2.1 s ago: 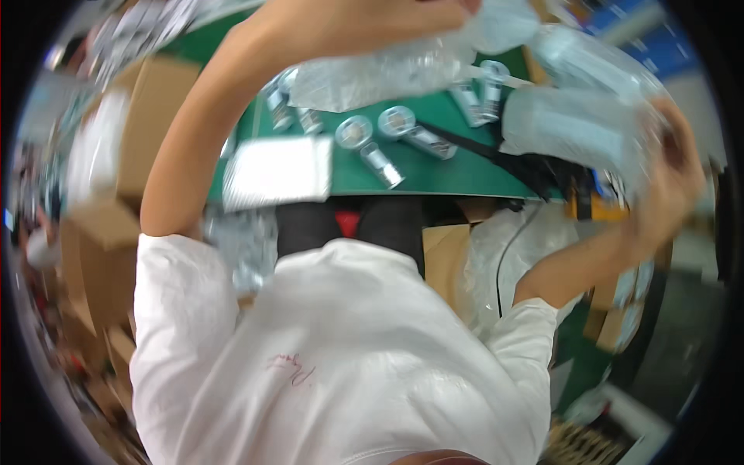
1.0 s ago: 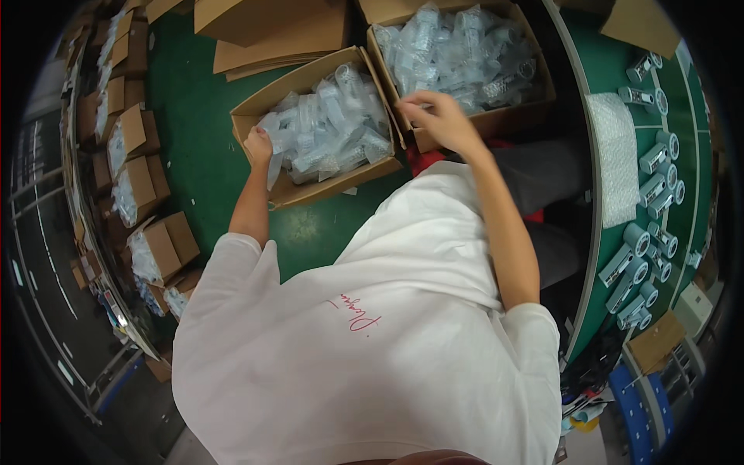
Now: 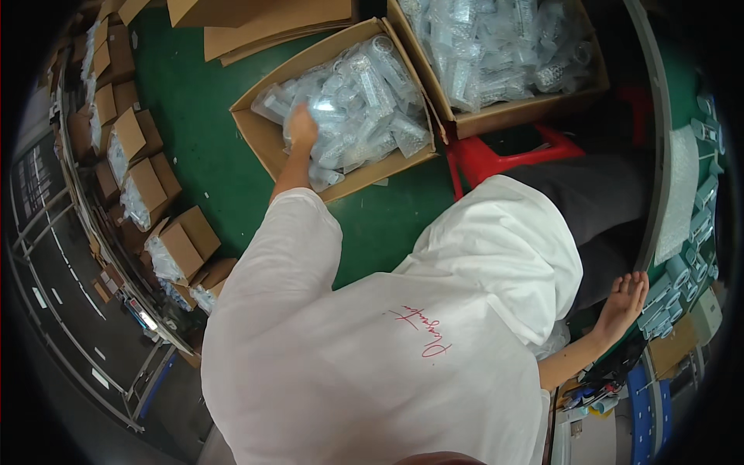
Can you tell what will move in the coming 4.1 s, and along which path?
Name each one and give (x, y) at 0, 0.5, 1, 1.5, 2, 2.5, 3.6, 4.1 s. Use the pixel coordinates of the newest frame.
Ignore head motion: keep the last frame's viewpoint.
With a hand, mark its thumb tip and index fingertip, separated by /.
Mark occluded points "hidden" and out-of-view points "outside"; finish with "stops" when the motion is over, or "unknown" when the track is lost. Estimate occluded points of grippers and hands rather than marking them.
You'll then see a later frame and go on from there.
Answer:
bubble-wrapped fan with lit display: (325, 114) (326, 133) (478, 154) (602, 198) (598, 197) (539, 155) hidden hidden
left hand: (304, 121)/(293, 109) (316, 146)/(313, 133) (412, 172)/(428, 155) (540, 246)/(575, 172) (582, 219)/(594, 136) (539, 194)/(532, 116) (378, 135)/(373, 120) (665, 219)/(671, 219)
right hand: (639, 284)/(641, 268) (638, 269)/(639, 256) (505, 228)/(515, 160) (589, 226)/(615, 171) (588, 217)/(618, 171) (551, 194)/(560, 149) (561, 183)/(553, 157) (647, 280)/(658, 278)

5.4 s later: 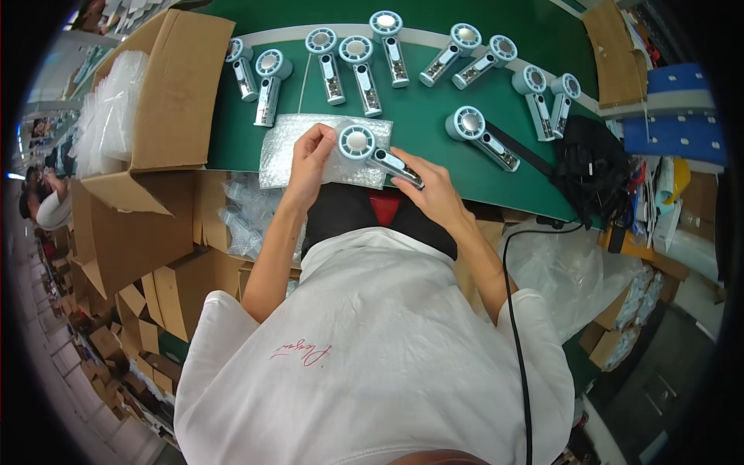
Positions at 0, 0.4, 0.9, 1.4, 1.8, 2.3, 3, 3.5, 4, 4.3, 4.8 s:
light blue handheld fan: (378, 155) (439, 148) (519, 166) (626, 120) (602, 152) (604, 155) (604, 155) (604, 155) (604, 155) hidden hidden
light blue handheld fan: (563, 102) (563, 102) (563, 102) (563, 102) (563, 102) (569, 100) (396, 156) (440, 157) (499, 154) (561, 163) (596, 129)
bubble wrap pouch: (323, 151) (391, 108) (513, 173) (626, 120) (602, 152) (604, 155) (604, 155) (604, 155) (604, 155) hidden hidden
bubble wrap pouch: hidden (328, 146) (328, 146) (328, 146) (328, 146) (328, 146) (323, 147) (412, 120) (492, 164) (561, 163) (596, 129)
left hand: (347, 147)/(345, 150) (385, 163)/(385, 164) (479, 154)/(476, 154) (375, 157)/(366, 157) (365, 166)/(357, 161) (374, 160)/(364, 161) (352, 143)/(351, 147) (402, 161)/(400, 167) (471, 162)/(467, 171) (435, 157)/(424, 161) (372, 162)/(362, 153)
right hand: (400, 181)/(396, 150) (455, 165)/(444, 143) (504, 189)/(512, 175) (633, 143)/(633, 143) (622, 184)/(632, 175) (560, 111)/(576, 119) (410, 183)/(415, 158) (454, 172)/(446, 154) (477, 229)/(495, 183) (610, 152)/(613, 142) (617, 137)/(617, 131)

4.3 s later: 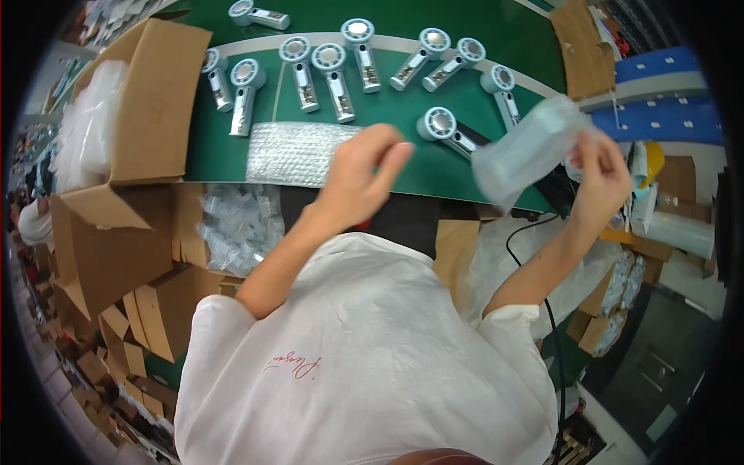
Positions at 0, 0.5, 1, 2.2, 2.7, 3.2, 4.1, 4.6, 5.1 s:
light blue handheld fan: (530, 151) (564, 120) (561, 128) (561, 128) (561, 128) (561, 128) (564, 117) (262, 226) hidden
light blue handheld fan: (503, 93) (503, 93) (503, 93) (360, 169) (396, 160) (446, 168) (311, 262) (228, 298) hidden
bubble wrap pouch: (530, 151) (565, 120) (561, 128) (561, 128) (561, 128) (561, 128) (564, 117) (262, 226) hidden
bubble wrap pouch: (300, 155) (300, 155) (297, 153) (245, 173) (282, 125) (539, 191) (163, 361) (173, 346) hidden
left hand: (407, 157)/(396, 162) (345, 168)/(335, 160) (339, 163)/(331, 161) (335, 143)/(332, 150) (400, 183)/(394, 187) (415, 147)/(412, 166) (375, 175)/(349, 183) (311, 262)/(293, 243) (250, 334)/(248, 336)
right hand: (578, 138)/(580, 128) (585, 127)/(586, 121) (524, 112)/(531, 100) (385, 186)/(376, 157) (439, 164)/(418, 152) (445, 213)/(455, 191) (592, 132)/(597, 136) (315, 247)/(300, 238) (253, 315)/(242, 313)

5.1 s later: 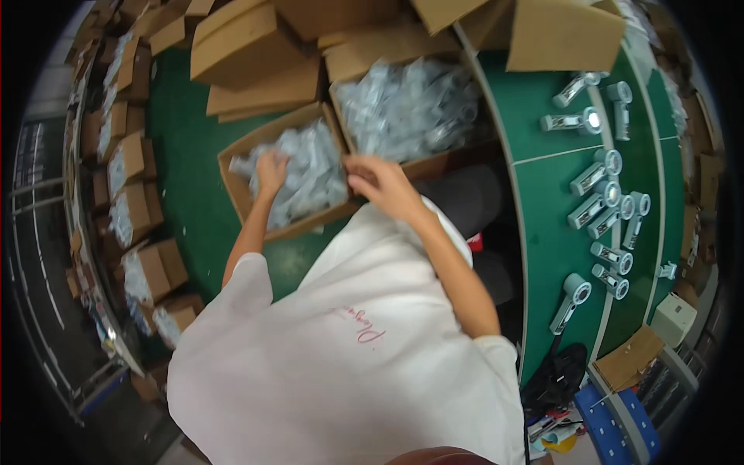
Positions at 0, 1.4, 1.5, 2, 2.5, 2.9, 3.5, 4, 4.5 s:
stack of bubble wrap pouches: hidden outside (575, 171) (547, 221) (546, 223) (565, 211) (539, 196) (551, 209) (551, 209)
light blue handheld fan: (620, 108) (620, 108) (620, 108) (620, 108) (620, 108) (620, 108) (620, 108) (620, 108) (630, 306)
right hand: (360, 178)/(356, 163) (532, 275)/(549, 255) (549, 278)/(589, 246) (540, 249)/(557, 243) (537, 255)/(561, 254) (576, 263)/(609, 269) (546, 231)/(567, 230) (567, 280)/(590, 275) (611, 309)/(612, 316)

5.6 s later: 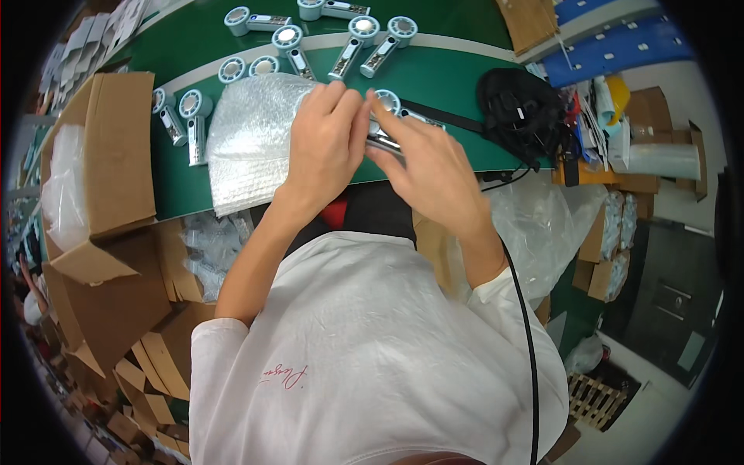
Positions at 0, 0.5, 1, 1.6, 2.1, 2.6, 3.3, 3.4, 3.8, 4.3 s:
light blue handheld fan: (370, 131) (497, 99) (505, 78) (480, 75) stops
light blue handheld fan: (331, 8) (331, 8) (331, 8) (331, 8) (359, 5) (321, 149) (332, 141) (354, 137) (411, 134) (478, 117)
bubble wrap pouch: (273, 119) (459, 86) (504, 79) (480, 76) stops
bubble wrap pouch: hidden (267, 164) (267, 164) (267, 164) (267, 164) (267, 162) (261, 140) (271, 126) (358, 80) (464, 134)
left hand: (351, 110)/(346, 115) (487, 109)/(481, 114) (348, 151)/(328, 154) (308, 167)/(301, 168) (315, 165)/(307, 168) (308, 163)/(304, 162) (336, 141)/(334, 138) (335, 144)/(333, 141) (411, 170)/(412, 166) (461, 142)/(457, 148)
right hand: (392, 153)/(390, 114) (494, 148)/(478, 116) (532, 75)/(534, 64) (509, 105)/(509, 93) (418, 18)/(416, 6) (371, 169)/(374, 144) (371, 161)/(372, 135) (394, 153)/(394, 131) (442, 158)/(419, 153) (478, 208)/(484, 159)

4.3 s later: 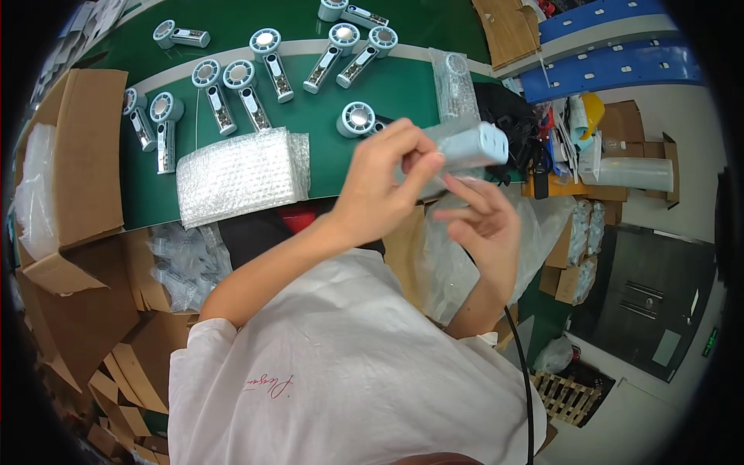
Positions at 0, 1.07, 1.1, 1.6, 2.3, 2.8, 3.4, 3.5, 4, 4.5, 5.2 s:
light blue handheld fan: (459, 149) (444, 98) (442, 103) (428, 90) stops
light blue handheld fan: (352, 13) (352, 13) (352, 13) (352, 13) (404, 122) (337, 175) (301, 177) (301, 167) (320, 172) (341, 162) (348, 163)
bubble wrap pouch: (439, 157) (443, 97) (442, 102) (428, 90) stops
bubble wrap pouch: (235, 176) (235, 176) (235, 176) (235, 176) (235, 176) (232, 178) (237, 177) (234, 170) (222, 150) (275, 103) (280, 105)
left hand: (434, 163)/(431, 169) (272, 181)/(263, 184) (272, 182)/(263, 185) (275, 186)/(267, 187) (275, 180)/(270, 183) (273, 176)/(268, 180) (251, 159)/(253, 165) (252, 157)/(254, 163) (309, 173)/(308, 176) (322, 178)/(321, 180) (333, 177)/(329, 180)
right hand: (450, 229)/(456, 179) (481, 138)/(476, 136) (473, 142)/(470, 140) (450, 37)/(455, 27) (413, 122)/(382, 120) (326, 191)/(325, 179) (311, 195)/(306, 165) (313, 195)/(308, 164) (328, 194)/(323, 161) (354, 176)/(337, 165) (355, 177)/(338, 167)

